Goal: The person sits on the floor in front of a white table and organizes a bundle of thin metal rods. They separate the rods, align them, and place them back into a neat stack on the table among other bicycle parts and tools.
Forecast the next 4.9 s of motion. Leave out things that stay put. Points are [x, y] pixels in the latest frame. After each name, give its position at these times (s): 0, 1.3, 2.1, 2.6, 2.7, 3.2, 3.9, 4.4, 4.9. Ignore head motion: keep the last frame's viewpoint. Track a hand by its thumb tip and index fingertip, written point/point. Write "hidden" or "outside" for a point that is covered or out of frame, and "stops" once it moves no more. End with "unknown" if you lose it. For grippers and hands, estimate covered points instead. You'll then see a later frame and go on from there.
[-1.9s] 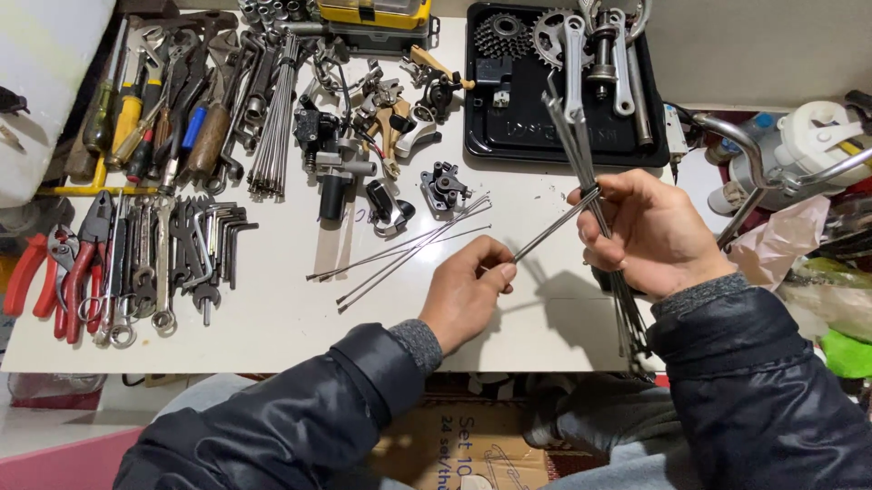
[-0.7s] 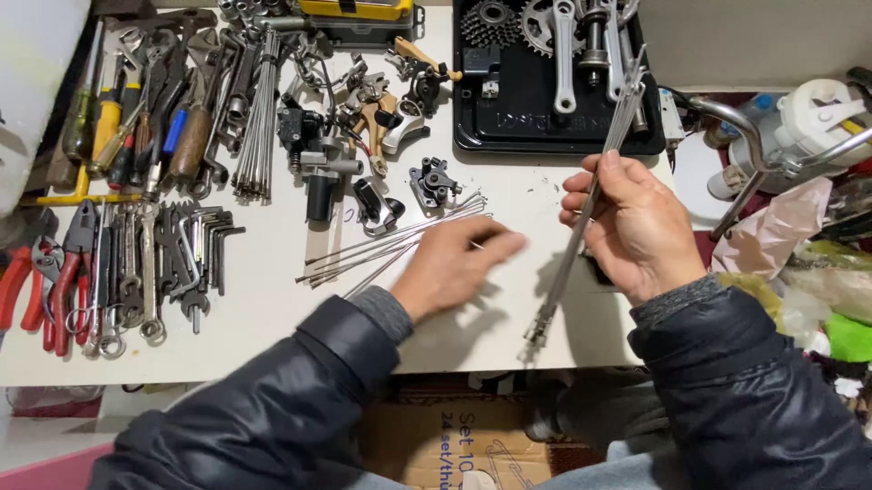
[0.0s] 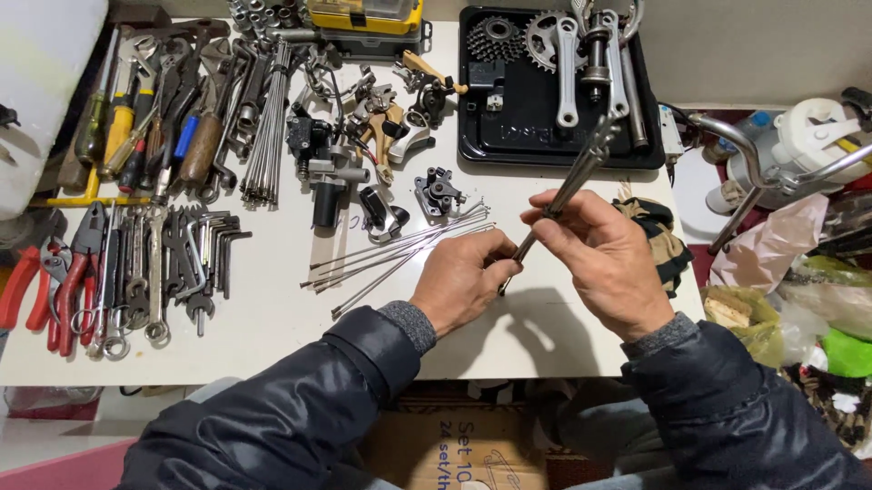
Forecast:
bundle of thin metal spokes: [552, 214] [538, 195] [462, 165] [465, 170] [457, 173] [470, 178] [456, 162] [450, 155] [452, 171]
left hand: [514, 264]/[518, 255] [522, 247]/[517, 237] [462, 174]/[468, 175] [450, 145]/[460, 149] [442, 136]/[465, 156] [467, 160]/[474, 164] [455, 147]/[454, 138] [459, 155]/[448, 136] [460, 164]/[454, 160]
right hand: [536, 222]/[535, 199] [549, 216]/[547, 221] [506, 262]/[499, 265] [513, 262]/[502, 262] [505, 269]/[494, 270] [508, 242]/[498, 227] [490, 239]/[473, 211] [507, 230]/[490, 198] [517, 237]/[488, 209]

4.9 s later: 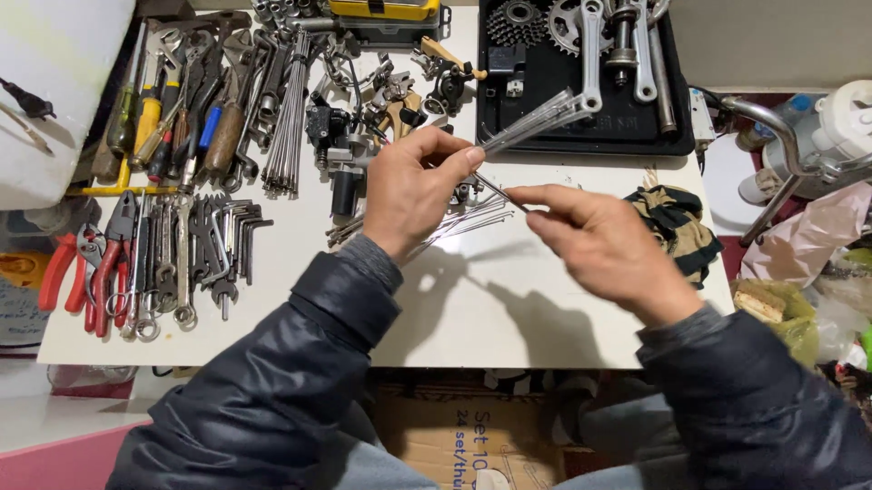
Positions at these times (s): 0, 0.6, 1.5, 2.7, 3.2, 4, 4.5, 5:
bundle of thin metal spokes: [470, 157] [440, 169] [440, 164] [469, 191] [491, 179] [481, 183] [482, 188] [501, 205]
left hand: [478, 149]/[472, 145] [442, 129]/[457, 145] [439, 150]/[449, 155] [479, 184]/[482, 163] [487, 188]/[494, 159] [479, 182]/[480, 158] [478, 156]/[467, 134] [504, 174]/[493, 152]
right hand: [536, 224]/[506, 195] [552, 185]/[537, 183] [502, 223]/[497, 226] [469, 217]/[478, 183] [484, 234]/[490, 200] [483, 230]/[477, 225] [496, 232]/[491, 235] [504, 250]/[509, 257]

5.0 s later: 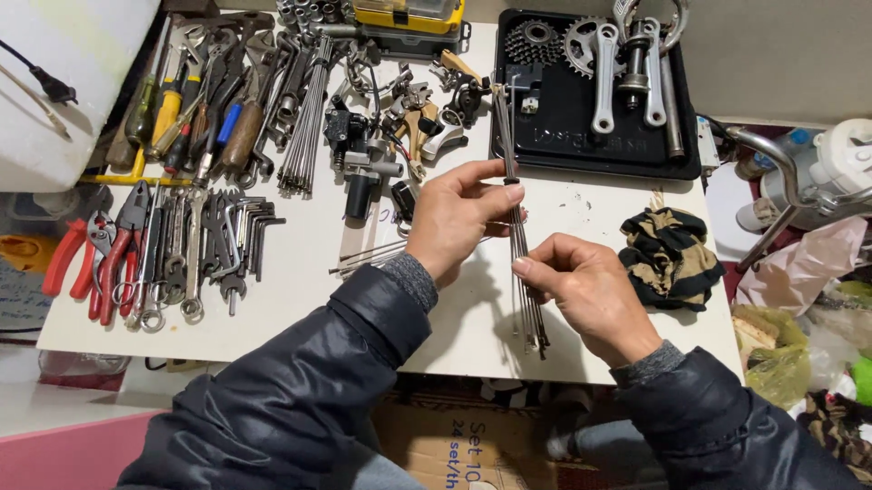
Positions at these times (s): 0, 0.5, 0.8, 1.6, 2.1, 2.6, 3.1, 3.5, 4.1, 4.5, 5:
bundle of thin metal spokes: [516, 218] [511, 213] [513, 205] [474, 174] [455, 151] [476, 173] [490, 178] [464, 179] [481, 169] [482, 186] [494, 186]
left hand: [522, 188]/[511, 166] [506, 164]/[496, 147] [510, 163]/[501, 139] [471, 143]/[486, 137] [453, 136]/[455, 107] [495, 154]/[507, 152] [490, 172]/[489, 183] [496, 165]/[500, 171] [489, 147]/[505, 139] [487, 165]/[491, 176] [506, 173]/[510, 183]
right hand: [517, 262]/[521, 269] [520, 264]/[525, 278] [538, 259]/[538, 281] [517, 289]/[503, 248] [534, 286]/[517, 252] [576, 245]/[559, 211] [594, 240]/[577, 215] [590, 240]/[571, 216] [582, 227]/[572, 207] [595, 219]/[568, 204] [589, 231]/[575, 217]

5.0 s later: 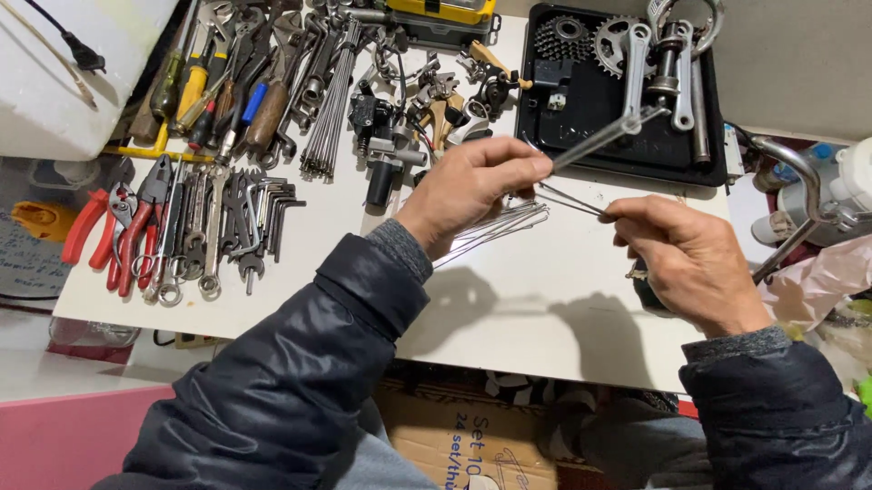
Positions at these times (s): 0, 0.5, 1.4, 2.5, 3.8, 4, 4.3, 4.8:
bundle of thin metal spokes: [529, 177] [463, 145] [487, 174] [518, 199] [468, 170] [476, 173] [474, 181] [507, 181]
left hand: [543, 165]/[545, 175] [472, 114]/[487, 114] [496, 153]/[500, 144] [528, 173]/[525, 154] [476, 116]/[482, 117] [482, 120]/[501, 130] [488, 124]/[502, 134] [534, 164]/[524, 169]
right hand: [618, 229]/[603, 214] [615, 205]/[614, 209] [528, 199]/[516, 216] [535, 223]/[532, 198] [606, 234]/[587, 226] [597, 246]/[579, 232] [622, 218]/[620, 202] [507, 266]/[506, 269]

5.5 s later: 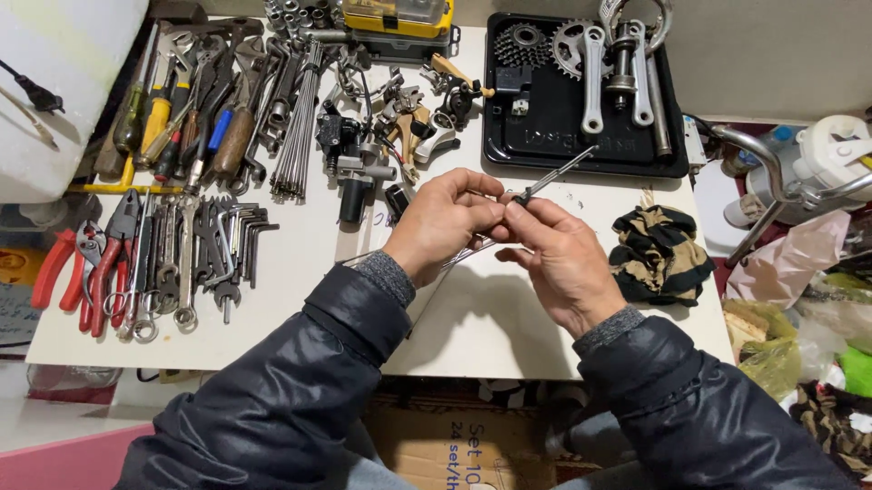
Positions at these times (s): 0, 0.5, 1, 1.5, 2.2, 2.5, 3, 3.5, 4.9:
bundle of thin metal spokes: [497, 215] [502, 221] [511, 201] [496, 197] [528, 202] [541, 219] [560, 216] [558, 228] [474, 245]
left hand: [502, 211]/[502, 193] [515, 193]/[522, 191] [513, 183]/[518, 170] [482, 134]/[446, 63] [500, 152]/[495, 137] [508, 190]/[505, 173] [487, 183]/[499, 189] [501, 189]/[498, 195] [413, 231]/[425, 236]
right hand: [508, 202]/[501, 203] [516, 205]/[512, 214] [501, 241]/[495, 235] [515, 257]/[497, 257] [551, 231]/[542, 224] [544, 240]/[540, 214] [571, 219]/[562, 208] [573, 233]/[555, 228] [504, 242]/[492, 237]

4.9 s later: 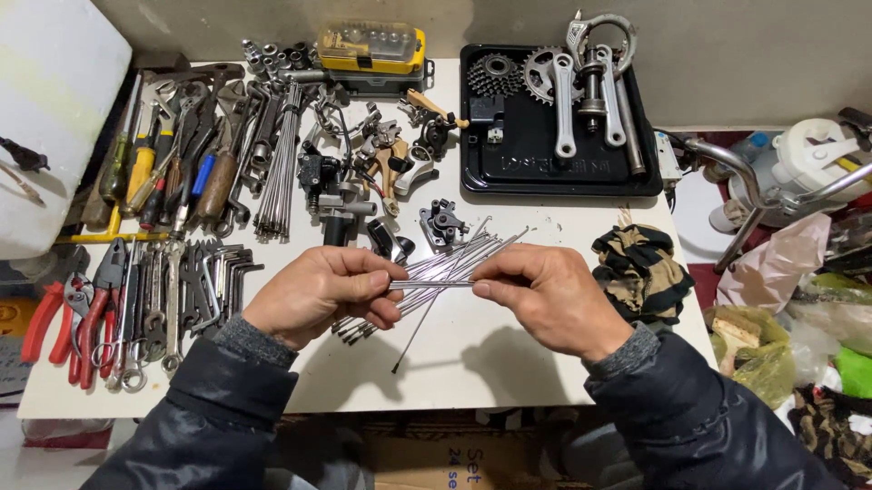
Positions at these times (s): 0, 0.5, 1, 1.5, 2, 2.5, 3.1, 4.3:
bundle of thin metal spokes: [450, 284] [463, 278] [468, 268] [481, 271] [495, 252] [498, 291] [443, 288] [443, 288]
left hand: [389, 274]/[402, 277] [408, 250]/[406, 251] [403, 249]/[415, 246] [404, 230]/[424, 225] [421, 237]/[433, 227] [390, 212]/[395, 215] [402, 237]/[400, 227] [444, 329]/[410, 286]
right hand: [477, 283]/[466, 278] [481, 282]/[471, 279] [491, 270]/[475, 270] [495, 268]/[475, 267] [509, 258]/[492, 258] [510, 262]/[504, 269] [465, 283]/[465, 289] [549, 274]/[547, 274]

